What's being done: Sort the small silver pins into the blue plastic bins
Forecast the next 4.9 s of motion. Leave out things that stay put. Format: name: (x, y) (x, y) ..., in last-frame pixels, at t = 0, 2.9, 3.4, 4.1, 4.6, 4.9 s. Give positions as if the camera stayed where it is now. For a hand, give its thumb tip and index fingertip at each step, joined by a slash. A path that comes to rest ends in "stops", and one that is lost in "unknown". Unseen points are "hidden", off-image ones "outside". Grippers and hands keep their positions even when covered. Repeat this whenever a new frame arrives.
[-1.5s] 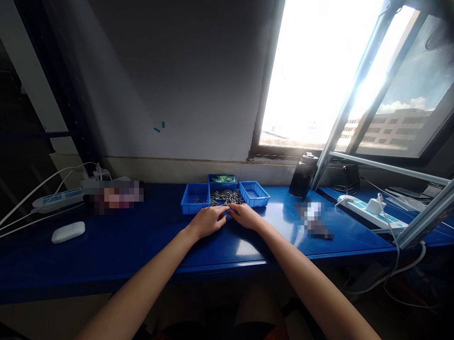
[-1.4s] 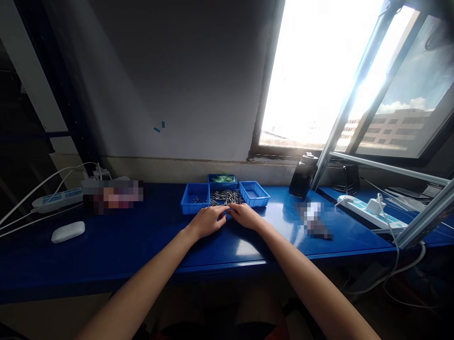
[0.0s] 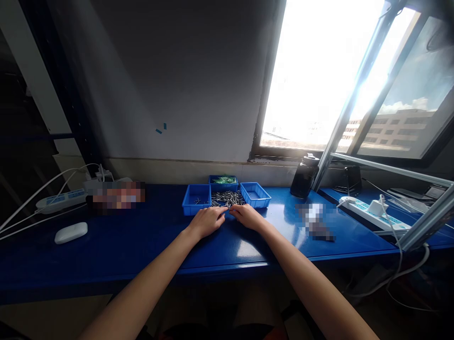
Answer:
left hand: (226, 215)/(229, 208) (227, 219)/(225, 219) (227, 219)/(225, 219) (226, 220)/(224, 220) (224, 219)/(222, 218) (225, 216)/(222, 216)

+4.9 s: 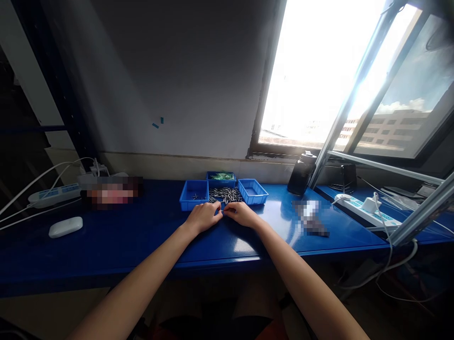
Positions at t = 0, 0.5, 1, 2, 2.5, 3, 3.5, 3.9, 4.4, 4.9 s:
left hand: (222, 212)/(219, 212) (227, 215)/(230, 204) (225, 209)/(225, 200) (223, 212)/(221, 212) (224, 212)/(222, 210) (224, 210)/(223, 210) (227, 212)/(228, 209) (225, 212)/(223, 211) (224, 215)/(221, 216) (223, 212)/(222, 211)

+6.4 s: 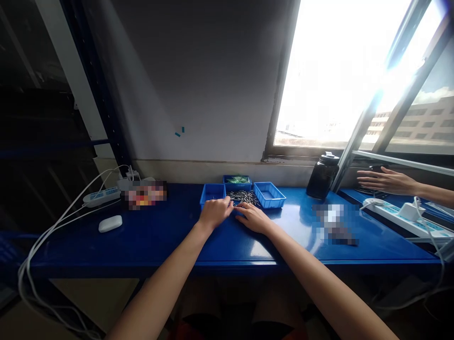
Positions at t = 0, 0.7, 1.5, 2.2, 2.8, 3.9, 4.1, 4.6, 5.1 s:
left hand: (232, 203)/(227, 204) (238, 216)/(237, 213) (239, 215)/(237, 213) (242, 214)/(241, 212) (241, 216)/(238, 218) (239, 212)/(237, 212) (242, 213)/(240, 211) (243, 215)/(245, 210) (242, 215)/(246, 209)
right hand: (239, 217)/(234, 209) (244, 214)/(240, 213) (244, 213)/(243, 214) stops

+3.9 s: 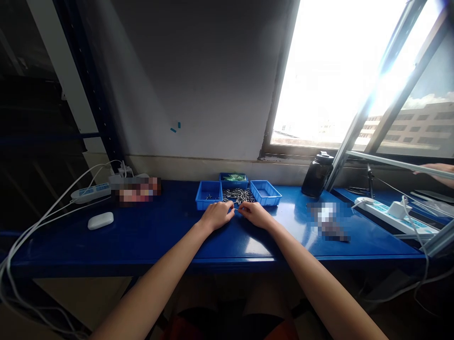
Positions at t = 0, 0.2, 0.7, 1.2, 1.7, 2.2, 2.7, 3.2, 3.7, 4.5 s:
left hand: (235, 210)/(232, 210) (237, 211)/(236, 209) (238, 212)/(240, 208) (238, 212)/(242, 207) (236, 210)/(234, 208) (237, 210)/(236, 208) (239, 212)/(242, 205) (239, 210)/(240, 205) (236, 211)/(234, 209) (236, 212)/(235, 211)

